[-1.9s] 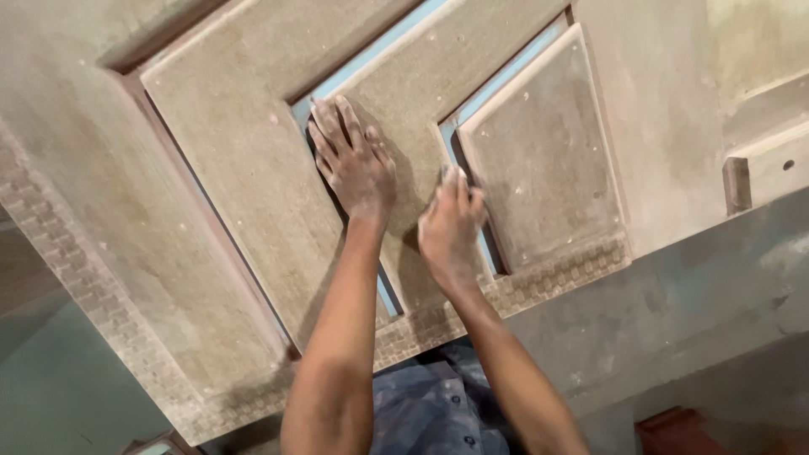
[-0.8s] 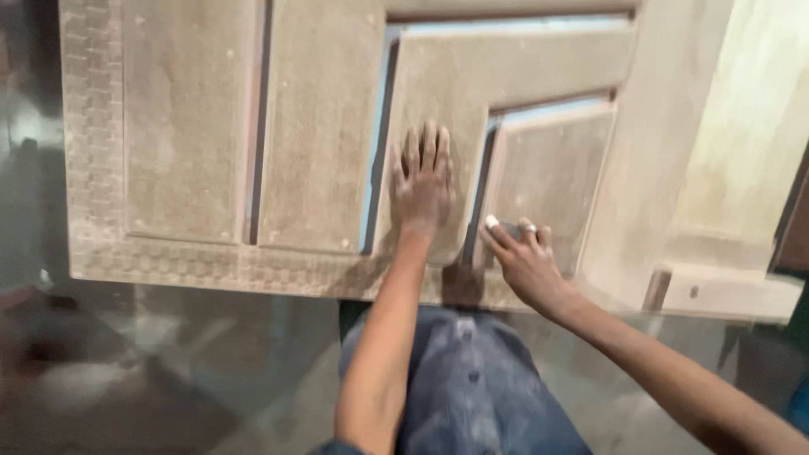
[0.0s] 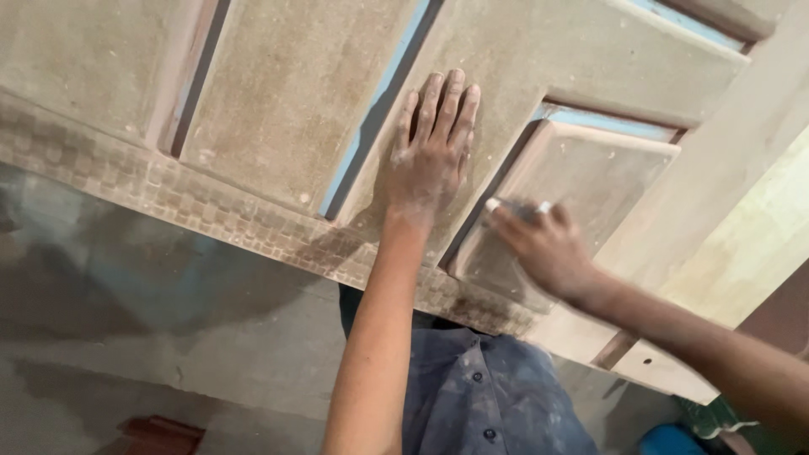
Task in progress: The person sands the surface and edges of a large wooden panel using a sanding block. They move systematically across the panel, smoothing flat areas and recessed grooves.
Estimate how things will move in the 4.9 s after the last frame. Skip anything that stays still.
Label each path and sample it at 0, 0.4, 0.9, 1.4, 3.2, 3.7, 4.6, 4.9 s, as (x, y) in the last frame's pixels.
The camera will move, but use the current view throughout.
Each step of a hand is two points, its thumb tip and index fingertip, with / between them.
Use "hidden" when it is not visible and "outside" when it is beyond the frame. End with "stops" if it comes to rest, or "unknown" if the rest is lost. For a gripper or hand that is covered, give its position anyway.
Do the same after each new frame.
small folded grey sandpaper: (518, 211) (559, 153) (577, 115) (574, 129) (501, 211) (529, 179) (627, 128) (694, 126)
left hand: (472, 126)/(476, 80) (474, 120)/(477, 75) (469, 120)/(481, 75) (470, 124)/(478, 76) (473, 127)/(462, 102) (484, 176)/(493, 133) (556, 165)/(547, 133) (559, 171)/(546, 138)
right hand: (531, 209)/(498, 190) (547, 188)/(512, 169) (569, 165)/(536, 145) (565, 178)/(533, 147) (500, 246)/(472, 229) (539, 204)/(509, 176) (603, 171)/(617, 109) (669, 172)/(666, 110)

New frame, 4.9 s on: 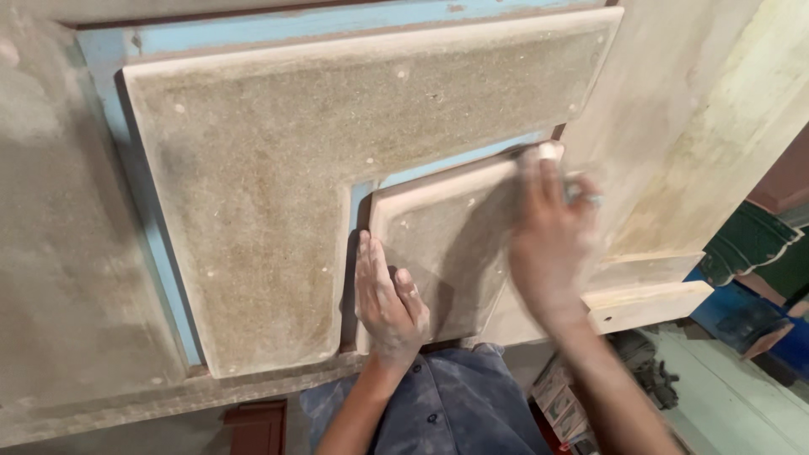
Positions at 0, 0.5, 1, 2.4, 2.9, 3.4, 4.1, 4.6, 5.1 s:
small folded grey sandpaper: (549, 162) (476, 185) (415, 193) (555, 157) (496, 202) (422, 261) (458, 379) (413, 391) (213, 359)
left hand: (402, 274)/(375, 243) (401, 269)/(376, 239) (406, 266)/(375, 237) (409, 279)/(374, 243) (407, 284)/(381, 249) (387, 343)/(362, 313) (247, 380)/(206, 371) (230, 348)/(197, 329) outside/(50, 430)
right hand: (535, 221)/(510, 153) (486, 231)/(448, 166) (444, 249)/(418, 187) (574, 218)/(559, 154) (497, 260)/(476, 197) (430, 305)/(414, 258) (463, 387)/(461, 368) (405, 398)/(396, 377) (256, 389)/(196, 372)

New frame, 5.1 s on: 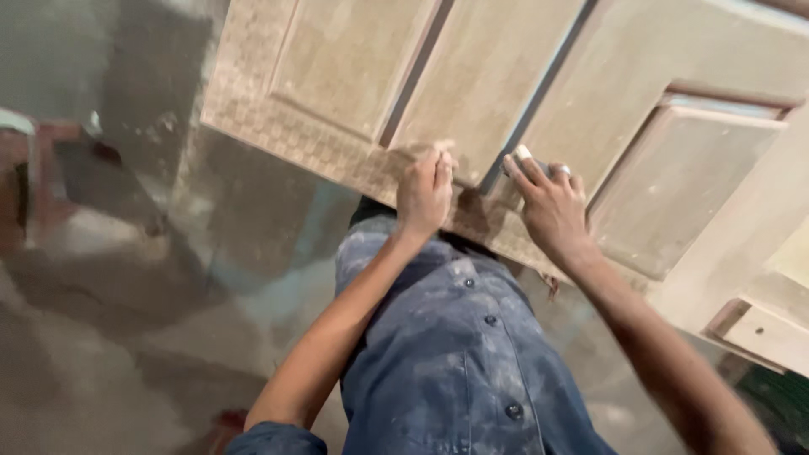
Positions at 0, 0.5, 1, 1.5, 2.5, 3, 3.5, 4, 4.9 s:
small folded grey sandpaper: (536, 168) (519, 183) (535, 163) (576, 87) outside (753, 19) (739, 17) outside outside
left hand: (445, 161)/(452, 154) (427, 172)/(432, 163) (487, 175)/(487, 161) (525, 181)/(508, 156) (588, 90)/(569, 63) (629, 36)/(602, 14) (631, 38)/(604, 12) stops
right hand: (542, 209)/(517, 176) (534, 192)/(507, 170) (563, 161)/(534, 144) (584, 103)/(555, 94) outside (723, 46)/outside (731, 52)/(715, 16) outside (784, 67)/outside

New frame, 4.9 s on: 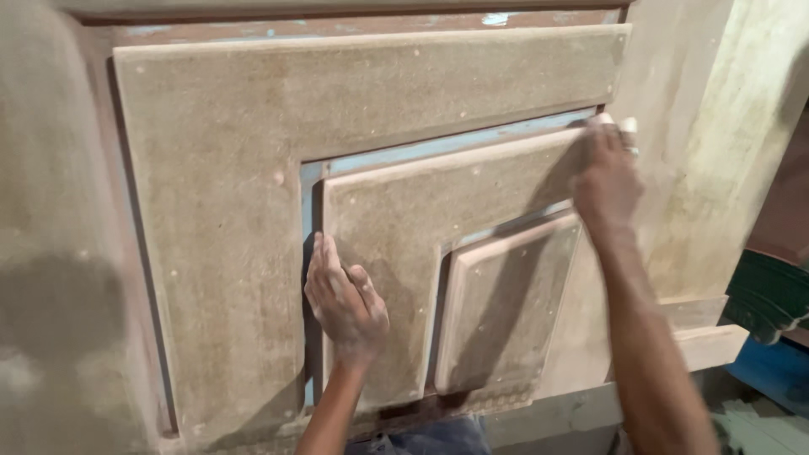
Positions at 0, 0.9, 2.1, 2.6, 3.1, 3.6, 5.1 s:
small folded grey sandpaper: (607, 128) (465, 415) (288, 437) (286, 400) (266, 383) outside (121, 429)
left hand: (357, 267)/(329, 237) (317, 413)/(292, 387) (215, 365)/(173, 330) (199, 261)/(145, 226) (204, 260)/(139, 222) outside/(145, 429) outside/(37, 390)
right hand: (549, 174)/(562, 121) (456, 408)/(451, 377) outside/(295, 430) (276, 416)/(291, 385) (255, 414)/(266, 376) outside/(258, 441) (75, 450)/(143, 420)

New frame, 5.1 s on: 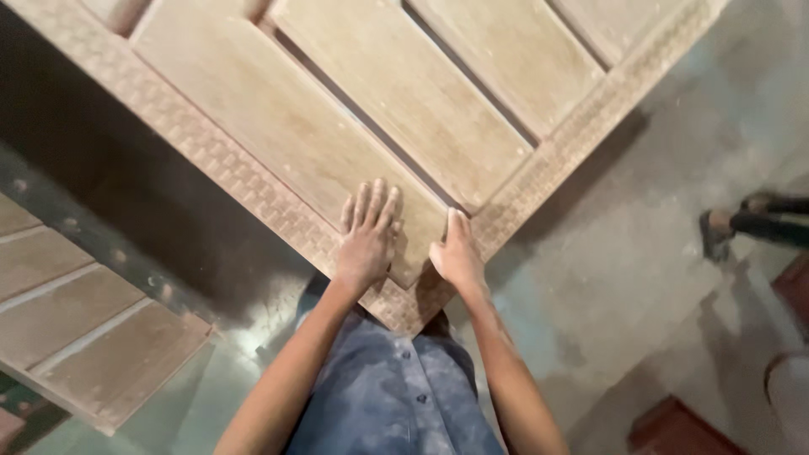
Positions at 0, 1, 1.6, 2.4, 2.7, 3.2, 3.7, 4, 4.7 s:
small folded grey sandpaper: (450, 221) (313, 90) (358, 117) (268, 60) (255, 29) (267, 96) (348, 27) outside outside
left hand: (398, 228)/(393, 190) outside outside outside outside outside outside outside outside
right hand: (439, 245)/(456, 211) (303, 110)/(317, 83) (312, 103)/(336, 86) (255, 85)/(291, 75) (216, 51)/(237, 29) (256, 99)/(269, 72) (341, 49)/(360, 26) (374, 5)/outside outside

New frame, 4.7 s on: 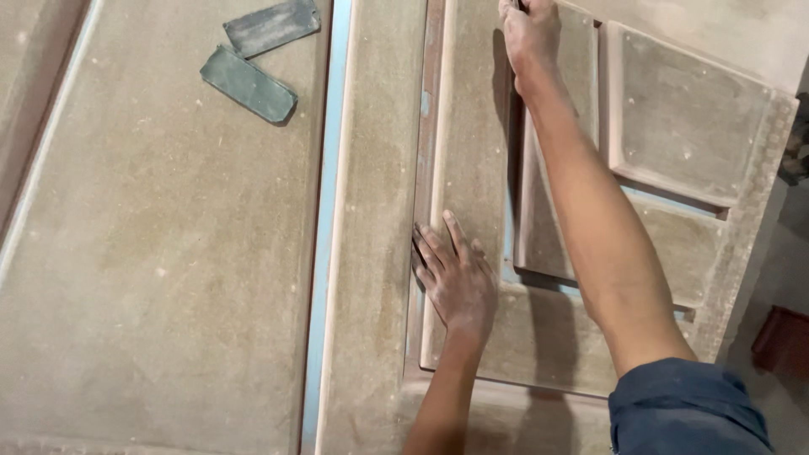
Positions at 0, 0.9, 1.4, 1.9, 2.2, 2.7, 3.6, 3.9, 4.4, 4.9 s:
small folded grey sandpaper: (518, 5) (516, 105) (533, 275) (678, 331) (536, 288) (533, 333) (526, 413) (649, 434) (672, 445) (641, 406)
left hand: (477, 246)/(443, 215) (474, 249)/(449, 215) (477, 245)/(446, 218) (475, 242)/(443, 216) (472, 236)/(440, 211) (472, 241)/(439, 216) (472, 450)/(471, 417) (451, 429)/(444, 395) (437, 425)/(432, 393) (508, 429)/(479, 411)
right hand: (513, 13)/(516, 19) (506, 131)/(506, 130) (537, 298)/(531, 271) (642, 317)/(628, 319) (554, 311)/(552, 286) outside (546, 445)/(538, 403) (623, 448)/(621, 424) outside/(657, 431) (662, 421)/(627, 429)

